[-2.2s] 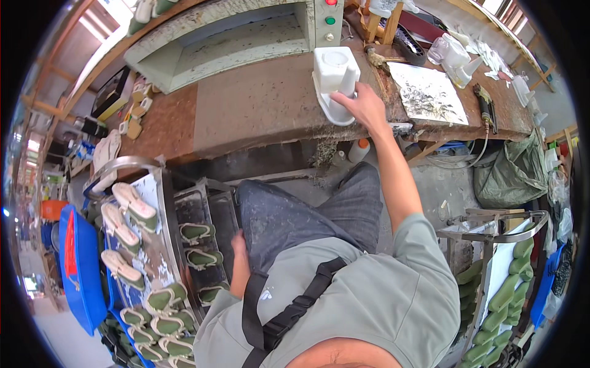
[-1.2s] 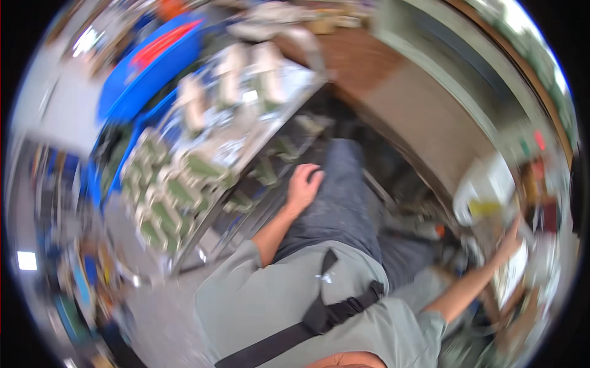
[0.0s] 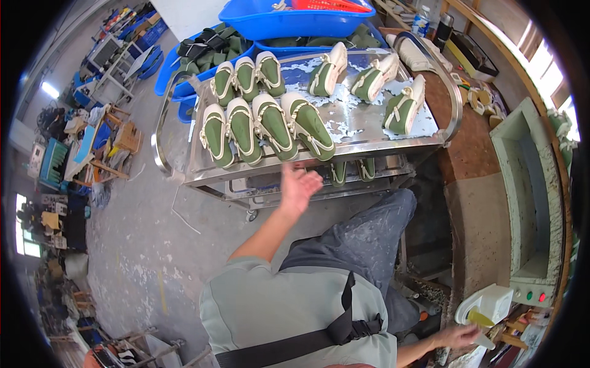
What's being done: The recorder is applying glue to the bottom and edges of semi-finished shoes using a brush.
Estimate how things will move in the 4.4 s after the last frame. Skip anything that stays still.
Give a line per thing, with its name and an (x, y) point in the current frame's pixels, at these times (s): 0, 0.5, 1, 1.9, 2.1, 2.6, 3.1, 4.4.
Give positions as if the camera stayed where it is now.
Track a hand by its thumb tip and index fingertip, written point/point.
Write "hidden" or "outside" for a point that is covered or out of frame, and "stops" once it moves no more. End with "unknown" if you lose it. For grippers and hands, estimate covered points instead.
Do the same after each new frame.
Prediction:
cream shoe on a green last: (307, 125) (300, 119) (420, 200) (444, 291) (440, 295) (435, 298) (434, 299) (448, 272)
left hand: (293, 161)/(307, 165) (324, 133)/(294, 118) (383, 252)/(395, 207) (470, 293)/(488, 281) (481, 274)/(482, 281) (467, 299)/(478, 290) (458, 318)/(482, 298) (484, 239)/(495, 245)
right hand: (473, 323)/(478, 328) (415, 263)/(420, 258) (431, 256)/(426, 222) (411, 311)/(440, 316) (415, 317)/(444, 327) (417, 315)/(445, 330) (409, 311)/(440, 319) (419, 309)/(451, 319)

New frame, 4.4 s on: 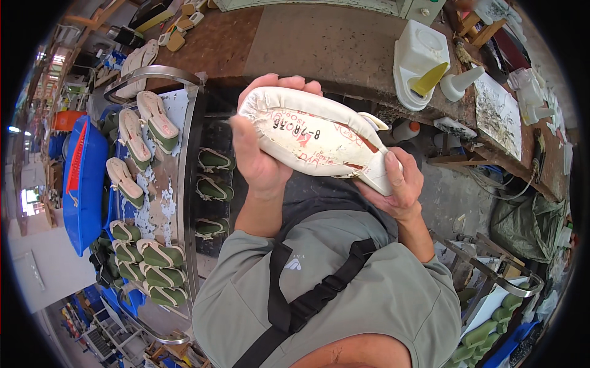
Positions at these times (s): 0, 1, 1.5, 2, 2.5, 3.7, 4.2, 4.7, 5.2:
cream shoe on a green last: (315, 138) (351, 176) (357, 171) (336, 154) (327, 175) (328, 173) (346, 161) (364, 174) (348, 124)
left hand: (237, 114)/(272, 74) (328, 199)/(348, 139) (326, 215)/(349, 118) (339, 208)/(320, 97) (354, 181)/(339, 135) (319, 209)/(336, 133) (324, 173)/(313, 128) (341, 216)/(353, 152) (277, 86)/(306, 71)
right hand: (361, 177)/(387, 149) (384, 201)/(354, 173) (387, 207)/(379, 157) (369, 197)/(390, 151) (350, 179)/(352, 161) (388, 156)/(355, 142) (405, 150)/(375, 130) (393, 153)/(356, 147) (391, 175)/(378, 135)

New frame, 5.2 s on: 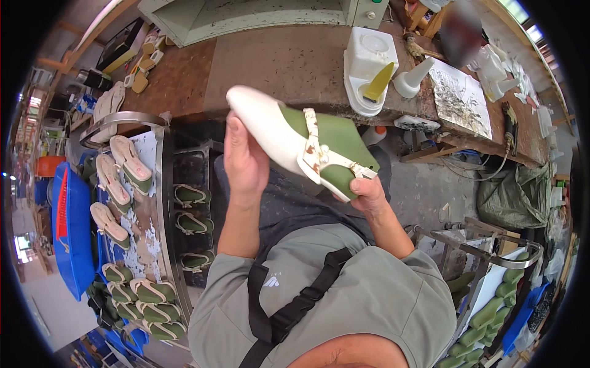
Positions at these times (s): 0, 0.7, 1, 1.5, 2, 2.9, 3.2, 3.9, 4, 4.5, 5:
cream shoe on a green last: (302, 144) (286, 118) (289, 101) (289, 107) (304, 106) (306, 118) (326, 141) (323, 142) (323, 141) (325, 139) (339, 148)
yellow glue brush: (379, 83) (379, 83) (383, 87) (390, 122) (418, 100) (422, 91) (399, 105) (395, 103) (394, 102) (399, 105) (401, 92)
left hand: (229, 120)/(255, 100) (288, 124)/(295, 97) (320, 104)/(309, 73) (322, 120)/(287, 78) (340, 123)/(299, 77) (337, 132)/(307, 89) (301, 114)/(320, 109) (297, 123)/(308, 111) (297, 121)/(309, 111) (300, 124)/(311, 109) (309, 149)/(327, 119)
right hand: (353, 185)/(337, 147) (361, 147)/(370, 105) (377, 88)/(385, 83) (391, 127)/(387, 113) (418, 100)/(417, 92) (427, 91)/(423, 86) (395, 107)/(394, 100) (391, 105)/(390, 102) (391, 103)/(389, 101) (399, 106)/(396, 103) (396, 98)/(398, 86)

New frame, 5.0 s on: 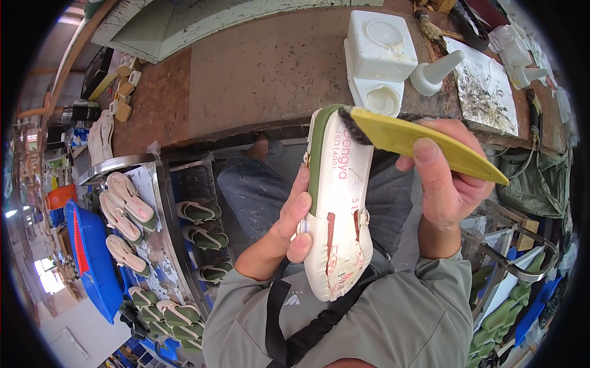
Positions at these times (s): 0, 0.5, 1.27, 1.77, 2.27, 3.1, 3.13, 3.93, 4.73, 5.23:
cream shoe on a green last: (337, 204) (337, 226) (341, 238) (340, 237) (335, 231) (321, 152) (323, 152) (333, 183) (321, 231) (315, 232)
yellow glue brush: (422, 144) (416, 212) (402, 278) (402, 278) (431, 189) (404, 115) (404, 115) (397, 174) (384, 279) (396, 267)
left hand: (299, 217)/(322, 158) (294, 246)/(306, 178) (304, 263)/(305, 231) (303, 264)/(296, 229) (300, 257)/(302, 207) (292, 135)/(307, 113) (291, 135)/(307, 113) (290, 199)/(307, 137) (290, 241)/(285, 187) (316, 233)/(276, 231)
right hand: (415, 147)/(418, 128) (413, 213)/(420, 188) (400, 279)/(408, 264) (397, 284)/(405, 269) (436, 191)/(440, 165) (397, 115)/(396, 109) (397, 115)/(396, 110) (397, 177)/(395, 159) (381, 283)/(385, 268) (382, 288)/(383, 269)

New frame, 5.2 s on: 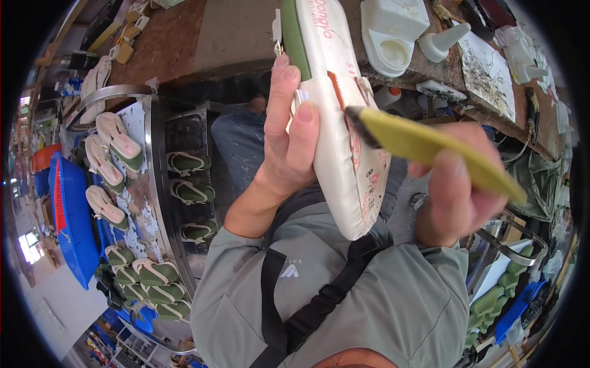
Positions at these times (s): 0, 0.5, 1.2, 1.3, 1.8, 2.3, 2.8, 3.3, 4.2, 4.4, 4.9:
cream shoe on a green last: (341, 120) (338, 112) (311, 77) (308, 79) (330, 83) (336, 118) (337, 141) (350, 150) (359, 171) (362, 175) (367, 178)
yellow glue brush: (435, 153) (409, 229) (411, 66) (410, 67) (426, 76) (404, 137) (404, 202) (411, 213) (412, 216) (413, 218) (415, 222)
left hand: (336, 133)/(304, 101) (343, 100)/(316, 70) (346, 90)/(297, 43) (336, 87)/(294, 42) (333, 74)/(302, 41) (345, 116)/(301, 68) (340, 127)/(299, 75) (354, 144)/(329, 81) (363, 190)/(363, 113) (366, 201)/(371, 123) (372, 213)/(386, 142)
right hand: (422, 180)/(420, 158) (413, 183)/(412, 190) (405, 65)/(405, 60) (404, 65)/(403, 61) (432, 72)/(424, 65) (402, 139)/(402, 117) (402, 212)/(404, 186) (405, 227)/(410, 201) (416, 229)/(414, 205) (414, 232)/(413, 211) (443, 244)/(414, 216)

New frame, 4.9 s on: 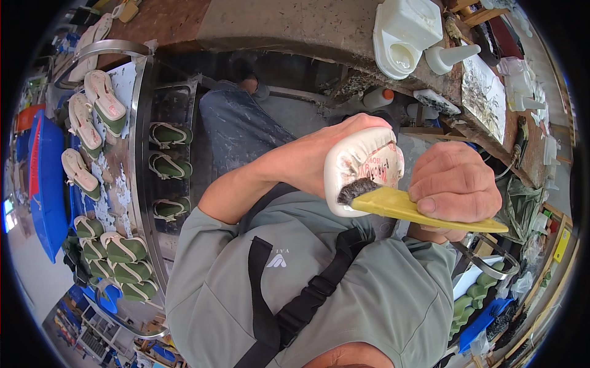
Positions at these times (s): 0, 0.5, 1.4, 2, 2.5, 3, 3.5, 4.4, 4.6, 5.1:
cream shoe on a green last: (363, 168) (359, 166) (346, 130) (347, 131) (355, 147) (348, 132) (348, 146) (347, 152) (346, 147) (344, 136)
yellow glue brush: (422, 210) (426, 203) (432, 182) (429, 183) (443, 196) (436, 129) (455, 146) (428, 191) (446, 151) (449, 196)
left hand: (364, 203)/(387, 135) (363, 185)/(386, 130) (350, 136)/(335, 60) (350, 141)/(340, 60) (354, 155)/(361, 83) (350, 137)/(337, 61) (361, 164)/(352, 81) (357, 157)/(367, 104) (363, 162)/(368, 99) (365, 177)/(383, 124)
right hand: (447, 234)/(421, 204) (433, 211)/(430, 197) (433, 182)/(432, 157) (422, 198)/(427, 169) (440, 210)/(442, 189) (439, 131)/(429, 117) (452, 157)/(448, 134) (433, 219)/(426, 187) (446, 193)/(438, 167) (443, 202)/(437, 194)

